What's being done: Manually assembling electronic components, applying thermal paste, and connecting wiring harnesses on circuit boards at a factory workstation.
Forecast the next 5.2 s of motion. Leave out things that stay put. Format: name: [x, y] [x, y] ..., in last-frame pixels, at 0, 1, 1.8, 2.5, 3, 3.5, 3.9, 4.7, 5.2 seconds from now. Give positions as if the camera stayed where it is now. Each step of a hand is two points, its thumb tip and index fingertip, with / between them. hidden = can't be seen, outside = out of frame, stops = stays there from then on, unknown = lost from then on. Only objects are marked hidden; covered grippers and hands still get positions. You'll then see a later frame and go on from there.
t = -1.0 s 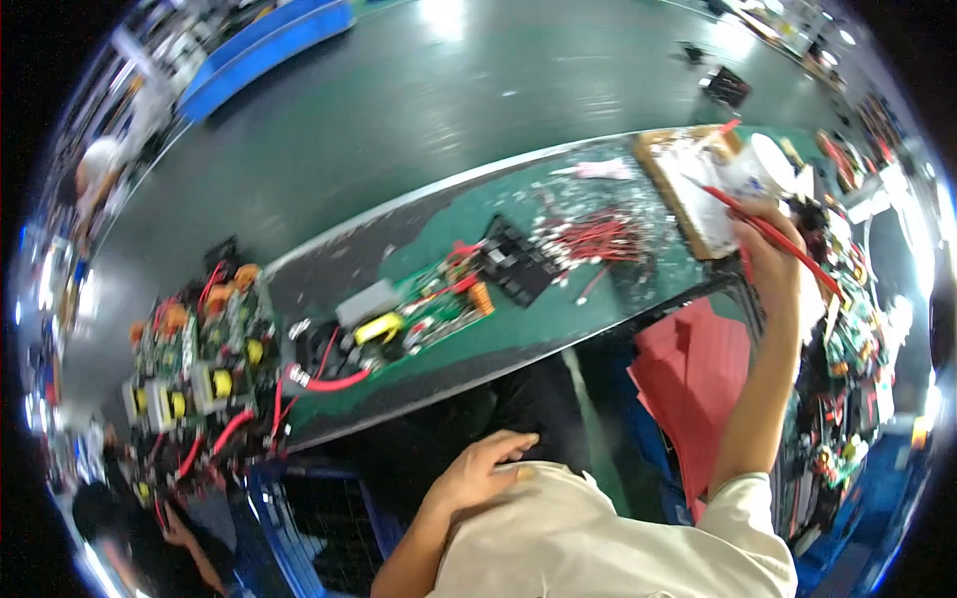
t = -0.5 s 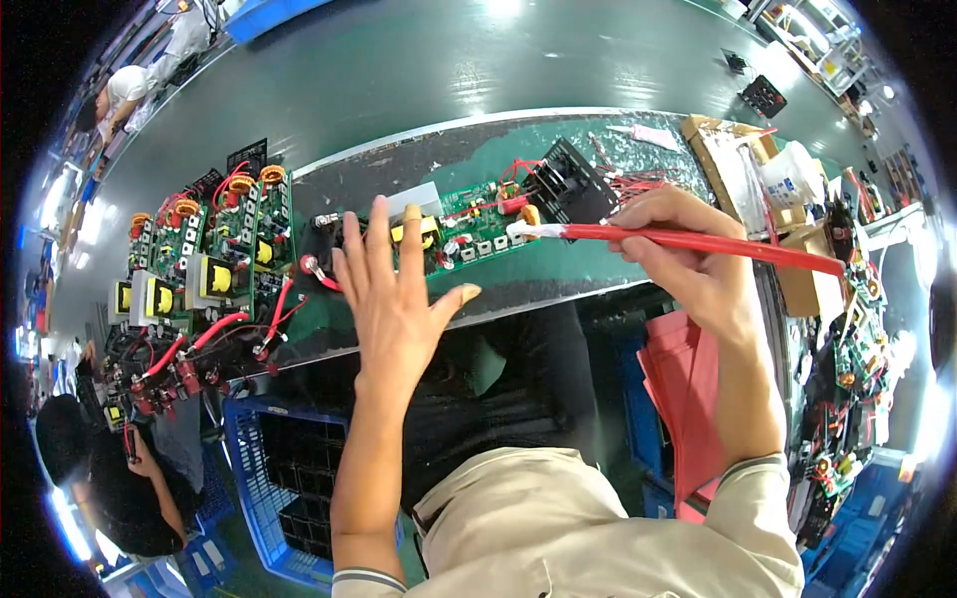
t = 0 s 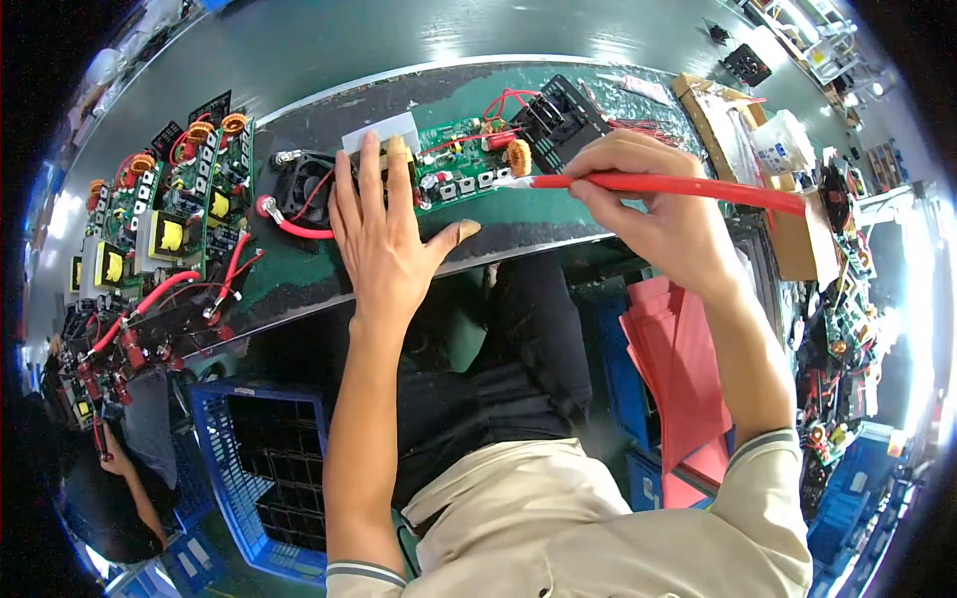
red-handled paste brush: [662, 185] [610, 174] [640, 166] [654, 184] [756, 220] [742, 179] stops
green circuit board assembly with black end panels: [441, 164] [441, 164] [441, 164] [441, 164] [441, 164] [413, 195] [372, 96] [295, 46] [295, 46]
left hand: [468, 223]/[397, 141] [471, 224]/[400, 140] [469, 224]/[402, 140] [470, 219]/[406, 135] [435, 241]/[373, 157] [304, 218]/[243, 178] [267, 29]/[247, 22] outside [610, 16]/[574, 13]
right hand: [584, 189]/[580, 173] [521, 193]/[511, 178] [550, 179]/[542, 166] [577, 153]/[565, 133] [748, 198]/[752, 181] [763, 183]/[756, 161] [623, 202]/[615, 185] [581, 239]/[593, 196] [583, 216]/[593, 185]

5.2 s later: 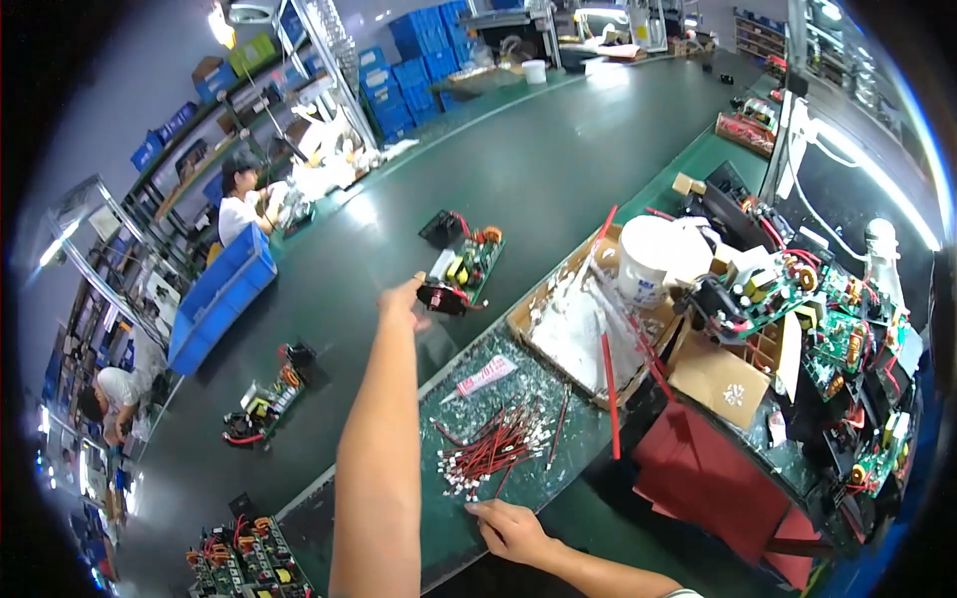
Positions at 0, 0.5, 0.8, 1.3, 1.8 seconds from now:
green circuit board assembly with black end panels: [464, 268] [441, 276] [320, 326] hidden [312, 584]
left hand: [429, 278]/[409, 291] [410, 286]/[392, 288] [291, 275]/[274, 247] [200, 576]/[196, 513] [330, 491]/[336, 448]
right hand: [482, 524]/[470, 506] [481, 532]/[465, 516] [482, 527]/[465, 516] [477, 532]/[461, 525] outside/[334, 558]

